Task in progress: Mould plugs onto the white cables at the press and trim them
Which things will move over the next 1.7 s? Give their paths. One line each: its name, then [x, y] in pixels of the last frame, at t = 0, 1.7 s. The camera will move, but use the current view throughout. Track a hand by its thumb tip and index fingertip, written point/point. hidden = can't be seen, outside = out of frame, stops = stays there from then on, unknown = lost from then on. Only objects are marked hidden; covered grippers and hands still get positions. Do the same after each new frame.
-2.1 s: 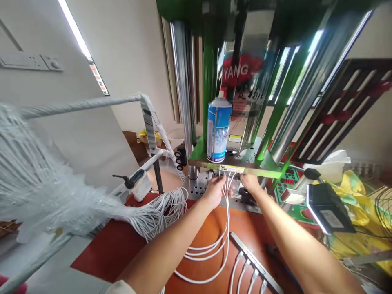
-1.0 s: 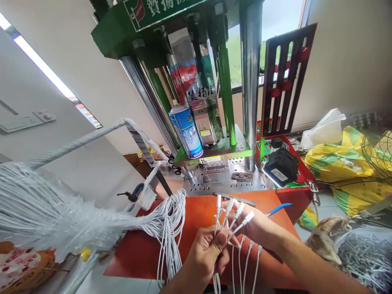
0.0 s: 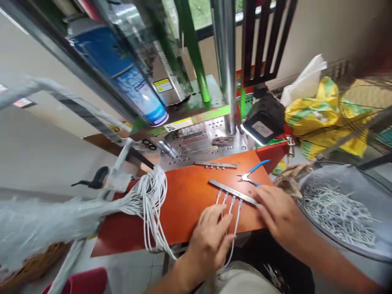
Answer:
bunch of four white cables: [225, 216] [199, 153]
left hand: [224, 230]/[227, 214] [191, 143]/[194, 141]
right hand: [265, 202]/[258, 190] [200, 131]/[204, 133]

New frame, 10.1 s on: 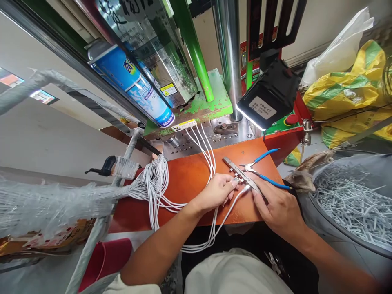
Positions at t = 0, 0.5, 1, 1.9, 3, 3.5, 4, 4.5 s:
metal plug-holder bar: [243, 176] [243, 176] [244, 177] [241, 176] [242, 178] [235, 180] [236, 183] [236, 183]
bunch of four white cables: [208, 152] [208, 152] [208, 152] [208, 152] [208, 152] [208, 152] [207, 145] [199, 146]
bunch of four white cables: [219, 216] [219, 216] [223, 216] [224, 208] [224, 204] stops
left hand: [241, 181]/[237, 191] [240, 182]/[236, 193] [243, 178]/[241, 189] [226, 172]/[224, 179] [227, 176]/[224, 184] [213, 162]/[207, 174] [195, 125]/[200, 130] [185, 120]/[193, 128]
right hand: [256, 190]/[248, 175] [257, 190]/[249, 174] [254, 193]/[247, 178] [256, 191]/[248, 175] [255, 197]/[249, 185] [252, 197]/[249, 187] [196, 110]/[201, 113] [197, 108]/[202, 107]

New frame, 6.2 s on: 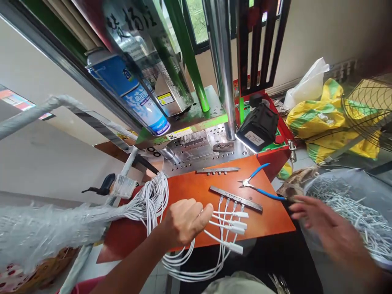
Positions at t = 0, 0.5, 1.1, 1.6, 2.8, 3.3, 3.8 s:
metal plug-holder bar: [236, 199] [231, 197] [233, 194] [226, 194] [215, 163] hidden hidden
bunch of four white cables: [214, 225] [171, 209] hidden hidden hidden hidden hidden
bunch of four white cables: [227, 229] [227, 229] [228, 220] [217, 213] [212, 187] [200, 167] [202, 167]
left hand: [200, 214]/[212, 208] [162, 192]/[164, 183] [240, 252]/[236, 227] [230, 210]/[229, 215] [223, 205]/[217, 203] [202, 150]/[199, 156] [194, 152]/[196, 144]

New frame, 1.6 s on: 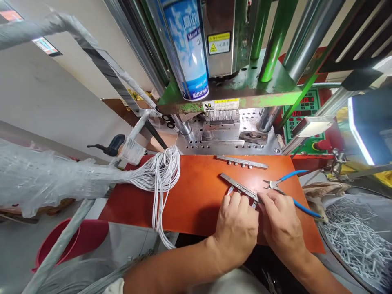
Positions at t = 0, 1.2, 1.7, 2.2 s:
metal plug-holder bar: [244, 189] [240, 153] hidden hidden
bunch of four white cables: [239, 211] [239, 181] [224, 154] [227, 155]
left hand: [254, 211]/[252, 216] [247, 203]/[238, 198] [232, 134]/[224, 140] [221, 134]/[224, 125]
right hand: [263, 205]/[258, 193] [261, 157]/[256, 155] unknown

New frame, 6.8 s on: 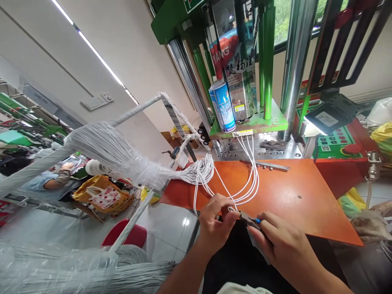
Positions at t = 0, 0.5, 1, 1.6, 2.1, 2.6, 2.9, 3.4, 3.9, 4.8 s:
blue-handled cutters: [253, 222] [255, 226] [262, 216] [263, 226] [262, 222] [257, 217] [258, 219] [257, 221] [258, 221] [260, 214]
single white cable with plug: [232, 210] [235, 206] [244, 206] [245, 212] [240, 213] [238, 210] [239, 211] [238, 209] [241, 207] [243, 205]
left hand: [234, 211]/[237, 210] [240, 205]/[243, 221] [242, 204]/[248, 221] [251, 209]/[240, 221] [237, 202]/[250, 211] [234, 203]/[240, 218] [237, 203]/[243, 219] [237, 202]/[238, 216] [240, 204]/[240, 216] [239, 200]/[241, 213]
right hand: [253, 226]/[264, 241] [262, 227]/[262, 254] [262, 225]/[269, 233] [269, 230]/[278, 255] [265, 235]/[276, 246] [257, 226]/[267, 236] [258, 228]/[269, 238] [258, 227]/[269, 245] [258, 225]/[273, 244] [259, 221]/[270, 234]

